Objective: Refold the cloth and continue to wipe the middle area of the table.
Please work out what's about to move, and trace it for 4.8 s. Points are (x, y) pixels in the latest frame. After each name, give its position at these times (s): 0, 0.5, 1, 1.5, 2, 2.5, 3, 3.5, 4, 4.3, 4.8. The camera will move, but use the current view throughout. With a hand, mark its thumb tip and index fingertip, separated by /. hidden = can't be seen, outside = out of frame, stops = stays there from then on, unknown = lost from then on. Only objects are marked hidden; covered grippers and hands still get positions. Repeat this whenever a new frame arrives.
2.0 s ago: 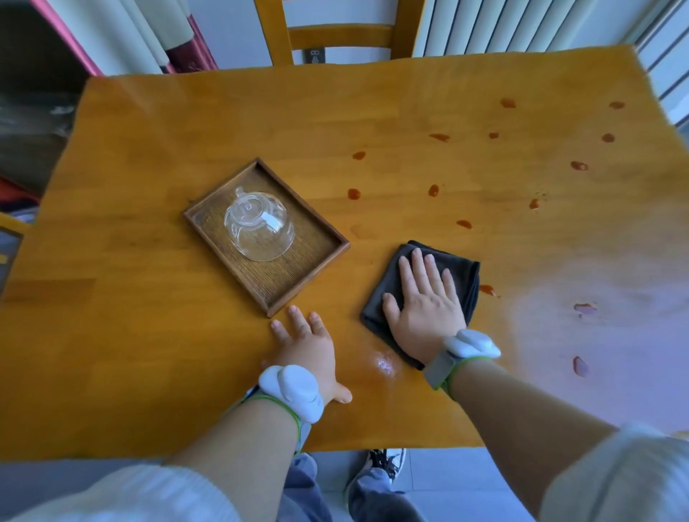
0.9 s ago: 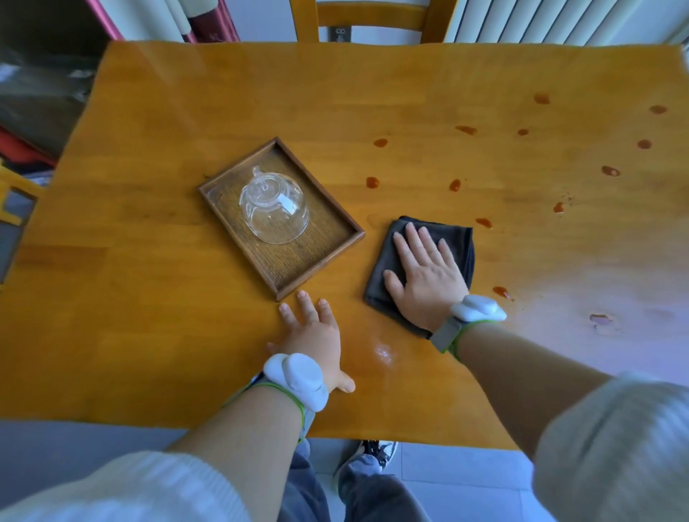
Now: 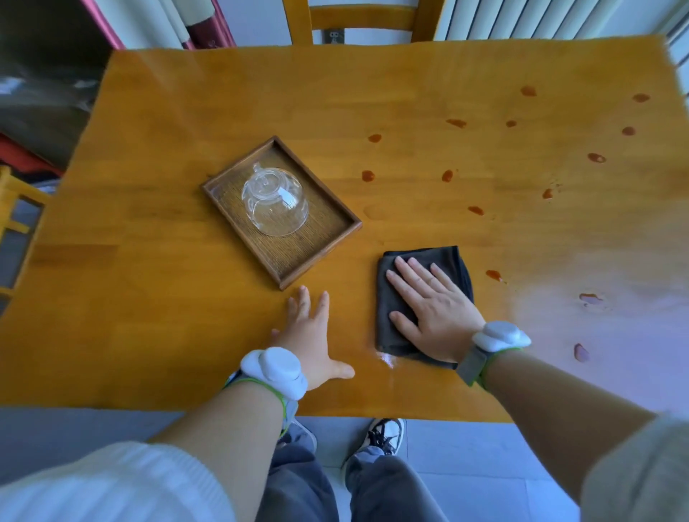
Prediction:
dark grey cloth: (423, 305) (395, 328) (365, 345) (384, 349) (418, 342) (466, 284) (475, 267) (458, 268) (458, 249) (454, 220) (419, 167)
left hand: (352, 371)/(324, 289) (302, 391)/(267, 311) (287, 394)/(254, 317) (328, 384)/(305, 301) (364, 384)/(345, 299) (388, 353)/(366, 272) (380, 340)/(355, 263) (377, 339)/(352, 261) (397, 317)/(356, 263) (423, 283)/(379, 234) (432, 278)/(378, 224)
right hand: (393, 310)/(392, 269) (365, 341)/(361, 295) (334, 362)/(333, 317) (351, 354)/(356, 309) (386, 341)/(394, 297) (435, 271)/(457, 239) (444, 256)/(458, 223) (427, 272)/(424, 233) (424, 252)/(430, 216) (424, 230)/(417, 195) (395, 183)/(381, 154)

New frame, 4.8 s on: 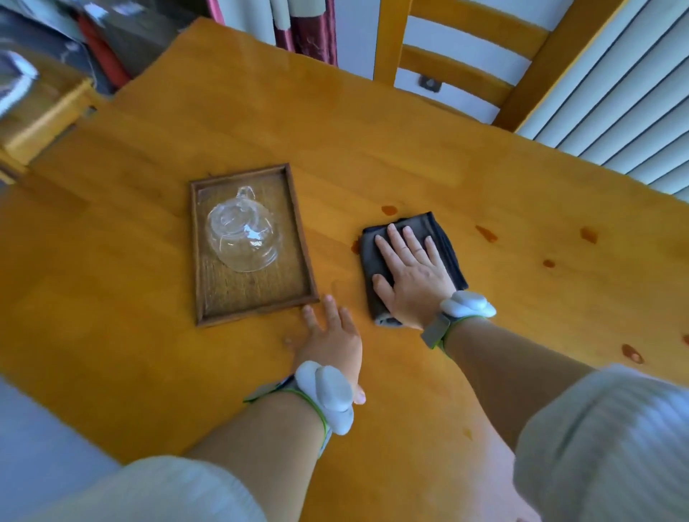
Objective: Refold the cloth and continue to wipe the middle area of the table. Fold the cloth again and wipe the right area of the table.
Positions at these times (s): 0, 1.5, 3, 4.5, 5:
dark grey cloth: (411, 267) (411, 246) (409, 273) (420, 400) (439, 449)
left hand: (360, 398)/(339, 305) (359, 399)/(339, 306) (361, 398)/(338, 305) (395, 370)/(429, 352) (441, 418)/(440, 405)
right hand: (375, 272)/(380, 233) (382, 256)/(378, 219) (378, 282)/(378, 243) (427, 438)/(431, 383) (502, 404)/(484, 375)

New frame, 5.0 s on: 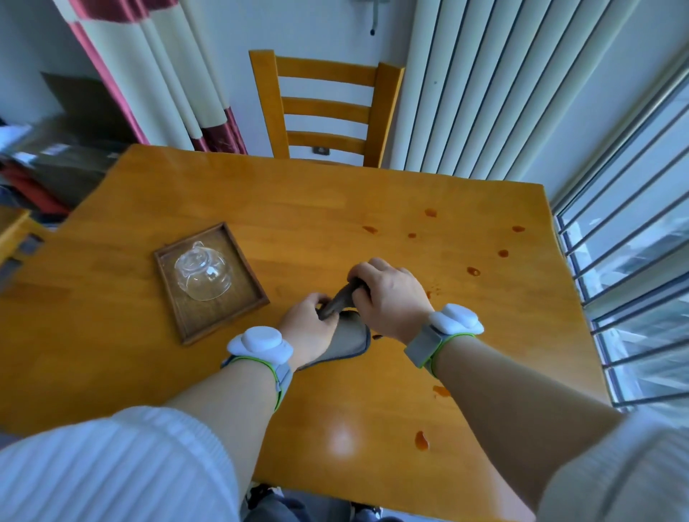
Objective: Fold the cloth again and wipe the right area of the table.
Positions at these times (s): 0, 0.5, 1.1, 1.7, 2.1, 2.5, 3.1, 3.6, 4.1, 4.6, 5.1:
dark grey cloth: (343, 325) (363, 339) (362, 330) (372, 323) (394, 343) (428, 371) (425, 424) (433, 429) (472, 419) (452, 427) (482, 420)
left hand: (340, 310)/(339, 305) (350, 303)/(351, 309) (350, 291)/(361, 306) (358, 309)/(341, 279) (364, 325)/(353, 329) (402, 358)/(398, 361) (383, 410)/(374, 379) (355, 435)/(372, 363) (356, 443)/(367, 368) stops
right hand: (359, 284)/(352, 278) (388, 262)/(402, 260) (380, 304)/(364, 325) (389, 329)/(398, 286) (414, 327)/(426, 328) (456, 333)/(449, 345) (454, 400)/(458, 381) (411, 425)/(416, 382) (439, 421)/(459, 383) (422, 437)/(427, 388) (445, 404)/(461, 374)

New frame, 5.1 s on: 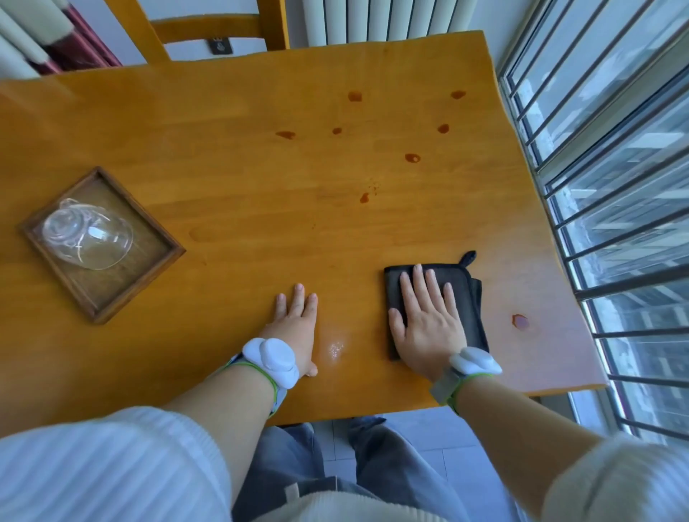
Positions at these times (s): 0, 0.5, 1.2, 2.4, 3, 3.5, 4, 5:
dark grey cloth: (434, 312) (417, 319) (375, 336) (501, 349) (507, 321) (532, 301) (547, 296) (524, 311)
left hand: (313, 368)/(312, 290) (305, 372)/(294, 296) (258, 387)/(251, 312) (420, 353)/(413, 274) (434, 347)/(426, 271) stops
right hand: (395, 307)/(408, 272) (380, 321)/(386, 284) (336, 327)/(358, 291) (460, 345)/(472, 308) (468, 319)/(475, 284) (493, 293)/(503, 261) (511, 290)/(517, 257) (491, 318)/(480, 280)

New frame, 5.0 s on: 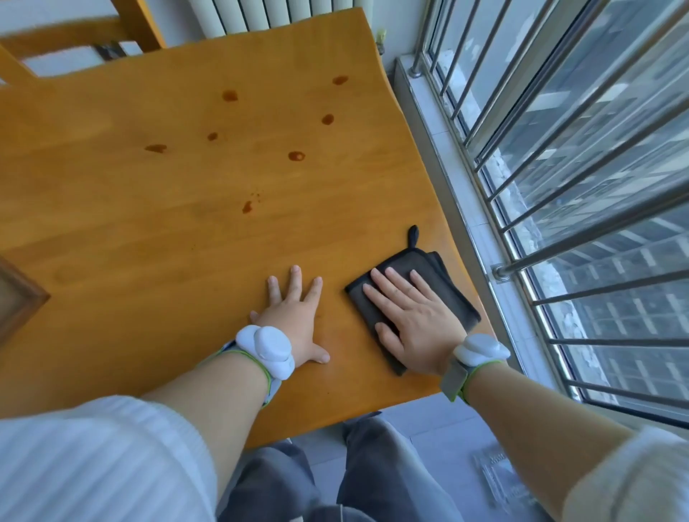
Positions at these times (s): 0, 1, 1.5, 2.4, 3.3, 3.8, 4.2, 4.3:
dark grey cloth: (412, 307) (290, 247) (235, 206) (223, 232) (198, 221) (202, 180) (189, 138) (180, 134)
left hand: (329, 357)/(318, 277) (205, 305)/(160, 239) (170, 298)/(120, 238) (170, 298)/(122, 238) (162, 295)/(116, 237) (143, 235)/(92, 179) (145, 233)/(85, 182) (144, 235)/(84, 183)
right hand: (379, 320)/(368, 280) (252, 251)/(259, 214) (199, 213)/(205, 180) (197, 251)/(186, 220) (163, 232)/(163, 198) (167, 190)/(170, 158) (153, 146)/(160, 117) (144, 141)/(149, 113)

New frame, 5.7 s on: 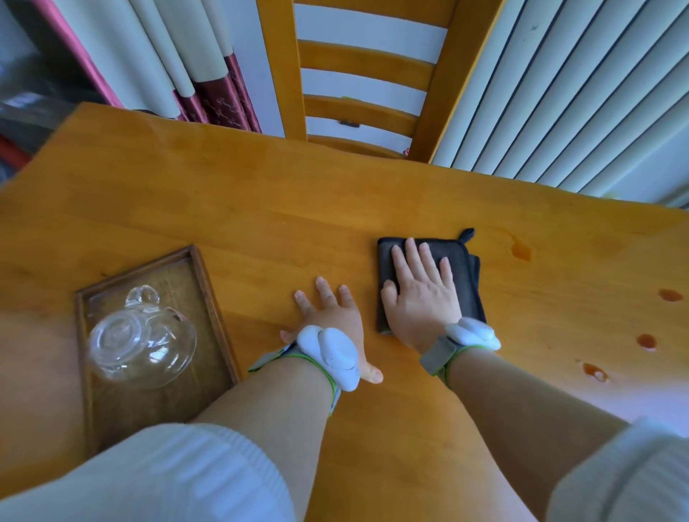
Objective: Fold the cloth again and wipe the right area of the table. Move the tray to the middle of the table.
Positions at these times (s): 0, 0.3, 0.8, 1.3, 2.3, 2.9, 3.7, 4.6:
dark grey cloth: (428, 285) (425, 299) (372, 258) (398, 259) (408, 299) (440, 287) (448, 286) (448, 286)
left hand: (372, 365)/(340, 283) (312, 327)/(291, 244) (271, 313)/(265, 231) (272, 313)/(265, 231) (292, 310)/(296, 230) (354, 329)/(342, 244) (296, 266)/(282, 228) (129, 261)/(125, 248)
right hand: (390, 278)/(398, 243) (385, 291)/(392, 253) (331, 251)/(341, 219) (355, 252)/(366, 219) (367, 295)/(371, 257) (402, 281)/(407, 244) (363, 288)/(371, 264) (197, 399)/(204, 431)

